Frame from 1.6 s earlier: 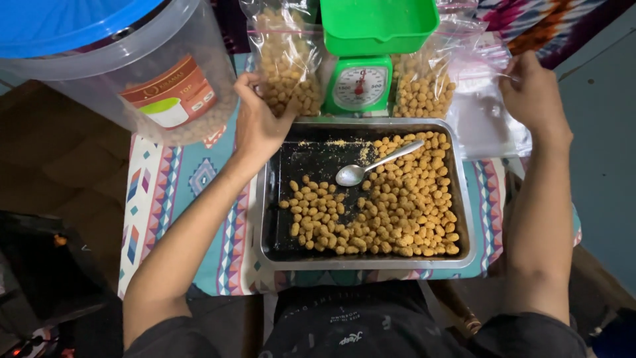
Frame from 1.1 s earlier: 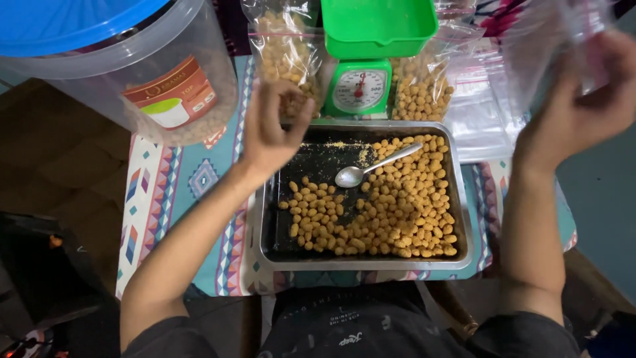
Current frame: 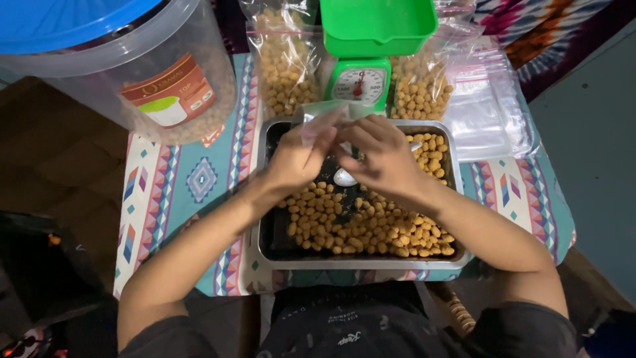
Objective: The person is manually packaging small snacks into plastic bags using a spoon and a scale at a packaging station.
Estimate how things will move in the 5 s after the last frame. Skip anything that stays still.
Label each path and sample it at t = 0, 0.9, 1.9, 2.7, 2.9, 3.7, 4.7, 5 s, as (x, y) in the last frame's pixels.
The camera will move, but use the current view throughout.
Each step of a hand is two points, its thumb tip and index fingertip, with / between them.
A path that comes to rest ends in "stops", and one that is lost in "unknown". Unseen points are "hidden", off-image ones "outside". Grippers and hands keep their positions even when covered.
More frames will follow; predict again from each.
clear empty zip bag: (326, 119) (337, 121) (330, 117) (341, 126) (342, 124) (342, 122) (349, 125) (342, 124)
left hand: (343, 133)/(353, 106) (345, 137)/(341, 140) (346, 143)/(341, 139) (348, 153)/(335, 160) (346, 153)/(331, 161) (349, 155)/(335, 162) (341, 150)/(333, 158) (340, 149)/(330, 159)
right hand: (334, 150)/(333, 136) (341, 151)/(343, 136) (348, 147)/(349, 142) (349, 159)/(359, 159) (350, 162)/(358, 159) (350, 156)/(357, 158) stops

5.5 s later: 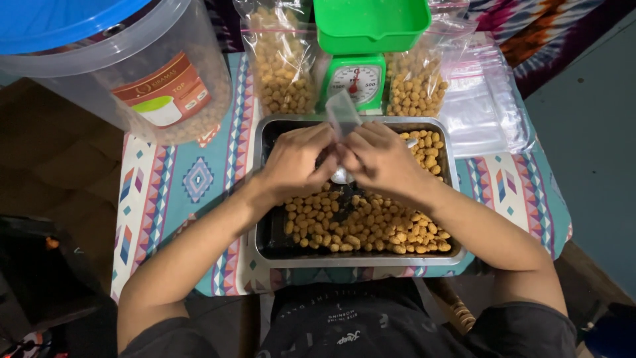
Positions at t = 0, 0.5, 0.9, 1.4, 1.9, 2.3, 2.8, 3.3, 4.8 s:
clear empty zip bag: (342, 117) (349, 118) (343, 120) (345, 118) (333, 139) (338, 149) (340, 150) (343, 130) (324, 164)
left hand: (338, 155)/(329, 157) (339, 144)/(333, 155) (338, 143)/(329, 158) (312, 124)/(305, 116) (372, 181)/(341, 95) (363, 173)/(346, 114) (359, 157)/(361, 115) (326, 159)/(334, 79) (351, 218)/(358, 145)
right hand: (343, 153)/(349, 160) (343, 152)/(351, 158) (348, 144)/(356, 155) (386, 120)/(392, 129) (350, 150)/(350, 152) (360, 165)/(369, 161) (345, 178)/(351, 169) (349, 164)/(364, 120) (336, 190)/(333, 184)

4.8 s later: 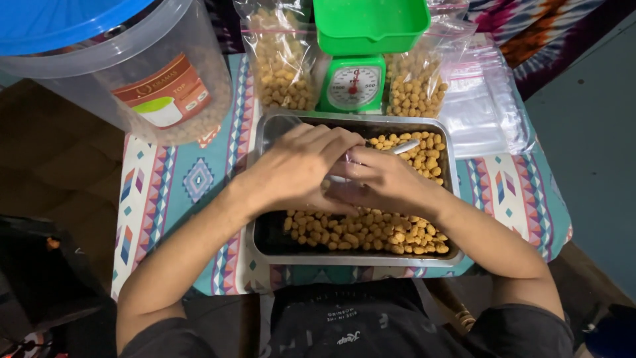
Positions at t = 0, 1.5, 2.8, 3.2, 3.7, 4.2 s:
clear empty zip bag: (323, 164) (322, 135) stops
metal spoon: (375, 160) (375, 160) (375, 160) (375, 160) (372, 160) (383, 131)
left hand: (350, 217)/(357, 144) (330, 168)/(327, 100) (337, 162)/(326, 106) (334, 160)/(324, 103) (338, 160)/(331, 107) (337, 159)/(329, 106)
right hand: (335, 190)/(332, 184) (402, 126)/(405, 108) (428, 136)/(424, 133) (423, 132)/(416, 125) (405, 149)/(404, 140) (401, 101)/(396, 99)

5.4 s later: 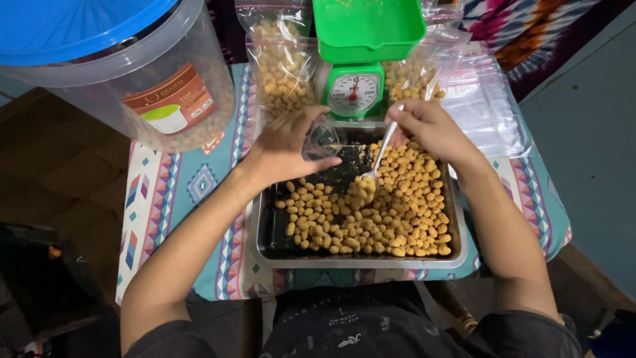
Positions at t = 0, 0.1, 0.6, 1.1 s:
metal spoon: (381, 152) (386, 145) (408, 118) (389, 114)
spoonful of round golden snacks: (364, 188) (367, 176) (378, 137) (339, 134)
left hand: (338, 165)/(328, 112) (336, 166)/(327, 111) (349, 176)/(338, 114) (348, 176)/(337, 123)
right hand: (393, 109)/(385, 122) (406, 97)/(397, 109) (457, 67)/(444, 80) (432, 89)/(421, 95)

